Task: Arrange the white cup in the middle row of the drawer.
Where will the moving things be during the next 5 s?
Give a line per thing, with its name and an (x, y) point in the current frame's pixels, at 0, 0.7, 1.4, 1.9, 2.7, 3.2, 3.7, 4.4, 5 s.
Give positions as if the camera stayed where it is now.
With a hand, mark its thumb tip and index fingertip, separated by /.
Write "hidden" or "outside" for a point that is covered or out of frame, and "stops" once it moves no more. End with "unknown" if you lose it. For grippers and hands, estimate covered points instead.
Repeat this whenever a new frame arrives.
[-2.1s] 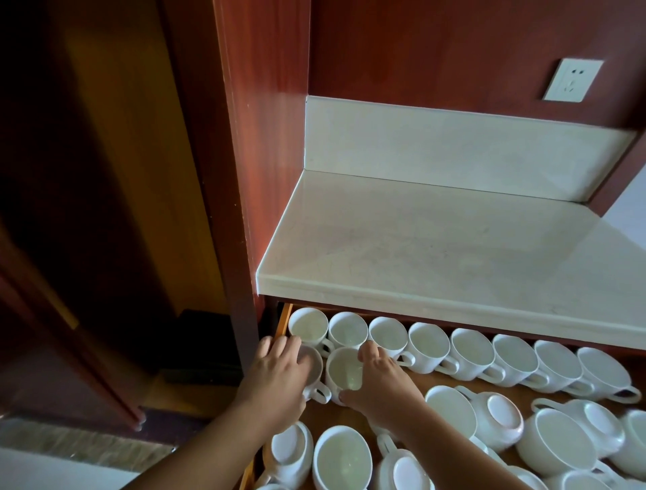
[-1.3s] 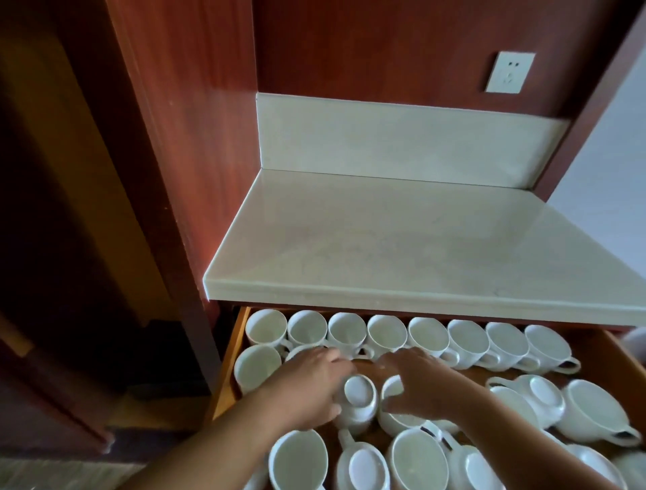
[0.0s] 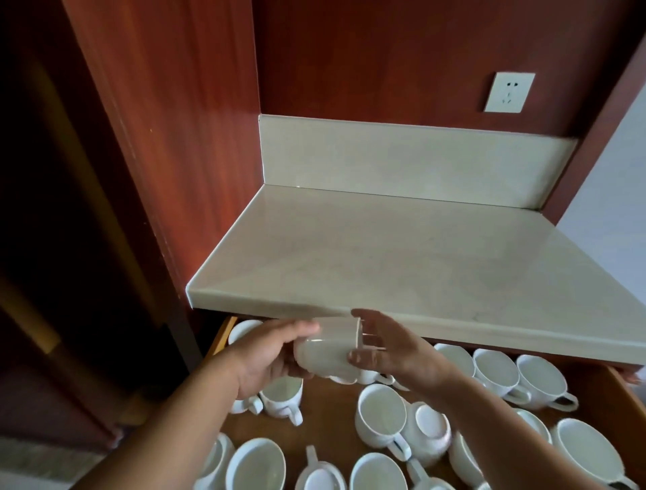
white cup: (242, 402) (242, 402) (242, 402) (242, 385) (235, 381) stops
white cup: (283, 396) (281, 384) stops
white cup: (329, 347) (319, 385) (317, 390) (320, 392) (322, 386) stops
white cup: (382, 416) (382, 416) (382, 416) (382, 416) (382, 416) (402, 425) (411, 427) (409, 432) (396, 420)
white cup: (427, 429) (427, 429) (427, 429) (427, 429) (427, 429) (425, 430) (446, 414) (439, 351) (436, 395)
left hand: (324, 330)/(327, 333) (280, 406)/(286, 399) (284, 398)/(286, 395) (237, 397)/(245, 379) (360, 412)/(373, 381) (394, 432)/(402, 394) (425, 403)/(419, 371) (426, 322)/(441, 351) (375, 430)/(376, 425)
right hand: (349, 359)/(350, 317) (304, 395)/(335, 352) (299, 406)/(330, 365) (314, 390)/(338, 354) (418, 416)/(420, 381) (427, 456)/(431, 401) (444, 423)/(450, 374) (436, 381)/(447, 305) (419, 392)/(450, 363)

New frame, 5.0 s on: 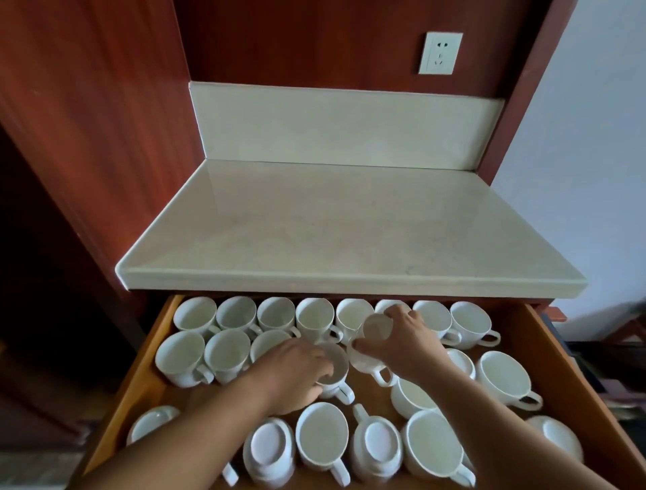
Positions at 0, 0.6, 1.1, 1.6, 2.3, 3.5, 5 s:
white cup: (331, 370) (329, 362) (325, 354) (323, 355) stops
white cup: (370, 343) (365, 352) (358, 353) (357, 354) (356, 355) (380, 355) hidden
white cup: (460, 365) (460, 365) (460, 365) (460, 365) (460, 365) (455, 372) (470, 320)
left hand: (317, 382)/(319, 378) (314, 374)/(312, 384) (307, 384)/(304, 381) (312, 383)/(307, 379) (287, 372)/(290, 347) (387, 375)/(385, 361) (441, 371)/(439, 333)
right hand: (353, 342)/(385, 315) (348, 363)/(371, 319) (342, 369)/(368, 335) (341, 370)/(368, 341) (347, 367)/(365, 333) (463, 380)/(454, 344) (473, 334)/(477, 286)

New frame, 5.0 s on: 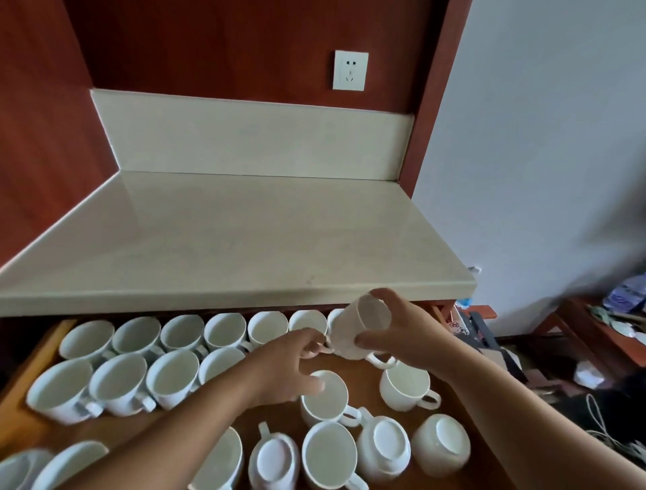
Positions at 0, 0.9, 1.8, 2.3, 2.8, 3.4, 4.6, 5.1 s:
white cup: hidden (269, 361) (269, 361) (269, 361) (269, 361) (285, 372) (270, 370) (270, 370)
white cup: (325, 398) (336, 395) (330, 362) (322, 365) (322, 366) (310, 365) stops
white cup: (358, 326) (377, 339) (369, 337) (358, 347) (354, 356) (350, 360) (363, 364) (359, 363)
white cup: (406, 385) (406, 385) (406, 385) (406, 385) (406, 385) (406, 385) (401, 379) (397, 364)
left hand: (327, 380)/(332, 342) (350, 409)/(346, 365) (350, 382)/(336, 333) (333, 379)/(325, 352) (335, 377)/(323, 350) (297, 375)/(302, 349) (362, 370)/(371, 356) (363, 371)/(359, 373)
right hand: (356, 340)/(367, 292) (373, 354)/(377, 306) (364, 351)/(376, 306) (350, 361)/(364, 315) (350, 376)/(364, 338) (343, 380)/(357, 329) (402, 400)/(403, 351) (393, 385)/(405, 335)

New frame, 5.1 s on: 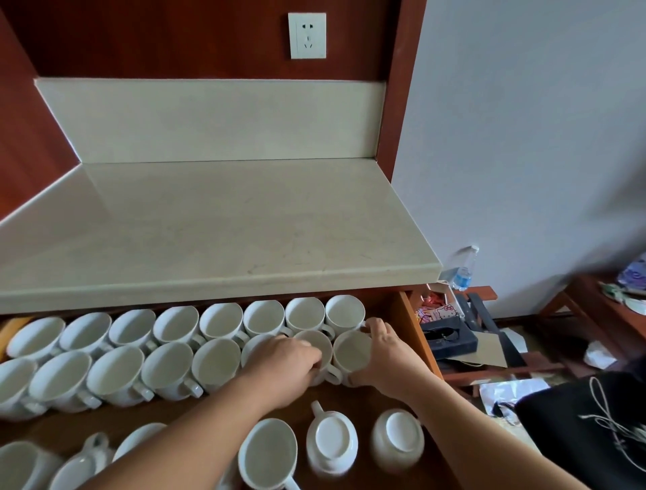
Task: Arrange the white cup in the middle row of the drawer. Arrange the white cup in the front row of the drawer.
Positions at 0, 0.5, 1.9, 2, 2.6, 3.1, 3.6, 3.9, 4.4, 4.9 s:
white cup: (24, 468) (24, 468) (24, 468) (24, 468) outside outside outside outside outside outside
left hand: (314, 364)/(310, 365) (322, 363)/(314, 363) outside/(1, 434) outside outside outside outside outside outside outside
right hand: (344, 378)/(363, 324) (343, 374)/(367, 330) (59, 436)/(75, 414) (39, 456)/(57, 431) outside/(15, 435) outside/(31, 428) outside/(40, 414) outside outside outside/(64, 390)

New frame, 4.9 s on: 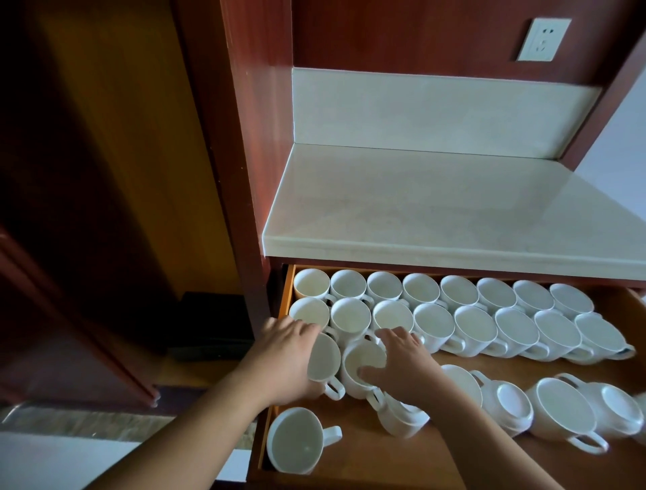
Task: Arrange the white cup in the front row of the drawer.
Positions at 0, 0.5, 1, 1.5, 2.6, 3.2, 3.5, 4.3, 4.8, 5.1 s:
white cup: (319, 363) (317, 364) (317, 362) (314, 368) (307, 354) (317, 364) (322, 359) stops
white cup: (403, 415) (403, 415) (403, 415) (403, 415) (403, 415) (403, 415) (403, 415) (397, 406) (437, 297) (417, 319)
left hand: (327, 382)/(320, 334) (323, 386)/(309, 345) (323, 385)/(308, 346) (321, 381)/(321, 340) (319, 368)/(323, 360) (327, 344)/(326, 337) (313, 323)/(316, 329) (363, 324)/(366, 326) (429, 283)/(420, 303) (441, 323)/(413, 296)
right hand: (358, 367)/(376, 326) (348, 381)/(363, 332) (347, 376)/(363, 323) (350, 377)/(361, 323) (354, 367)/(367, 320) (406, 352)/(407, 337) (401, 359)/(401, 343) (402, 424)/(395, 370) (458, 284)/(454, 292) (440, 349)/(444, 313)

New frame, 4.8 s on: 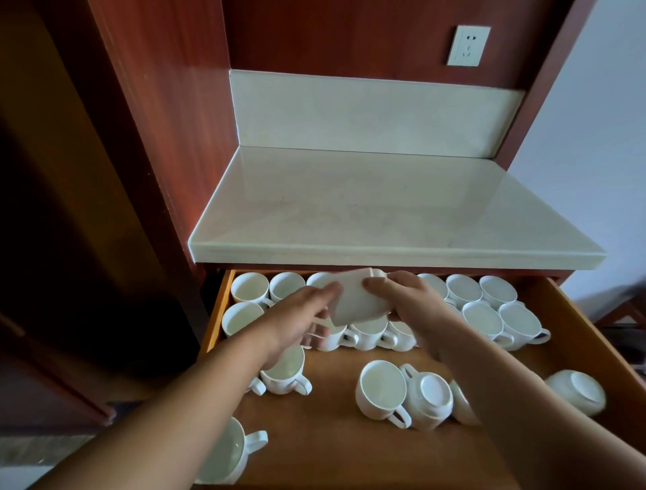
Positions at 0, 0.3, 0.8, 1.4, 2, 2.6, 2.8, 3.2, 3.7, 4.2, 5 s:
white cup: (356, 295) (343, 318) (341, 359) (337, 368) (337, 370) (335, 365) (334, 361) (329, 357) stops
white cup: (382, 390) (382, 390) (379, 387) (379, 366) (380, 364) (375, 360) (376, 358) (376, 360) (375, 359) hidden hidden
white cup: (428, 398) (428, 398) (428, 398) (428, 398) (428, 398) (428, 398) (428, 398) (428, 398) (428, 398) (428, 398) (475, 355)
left hand: (340, 282)/(340, 303) (352, 321)/(334, 296) (320, 371)/(360, 339) (315, 367)/(363, 342) (327, 381)/(360, 346) (340, 374)/(349, 334) (348, 381)/(338, 338) (291, 378)/(297, 367) (304, 377)/(299, 361) (426, 382)/(419, 351) (451, 382)/(435, 339)
right hand: (364, 283)/(369, 289) (356, 346)/(366, 311) (370, 400)/(384, 363) (364, 380)/(381, 341) (368, 379)/(383, 339) (366, 378)/(380, 336) (366, 376)/(381, 334) (377, 352)/(382, 337) (381, 351)/(383, 334) (437, 342)/(431, 336) (450, 323)/(446, 321)

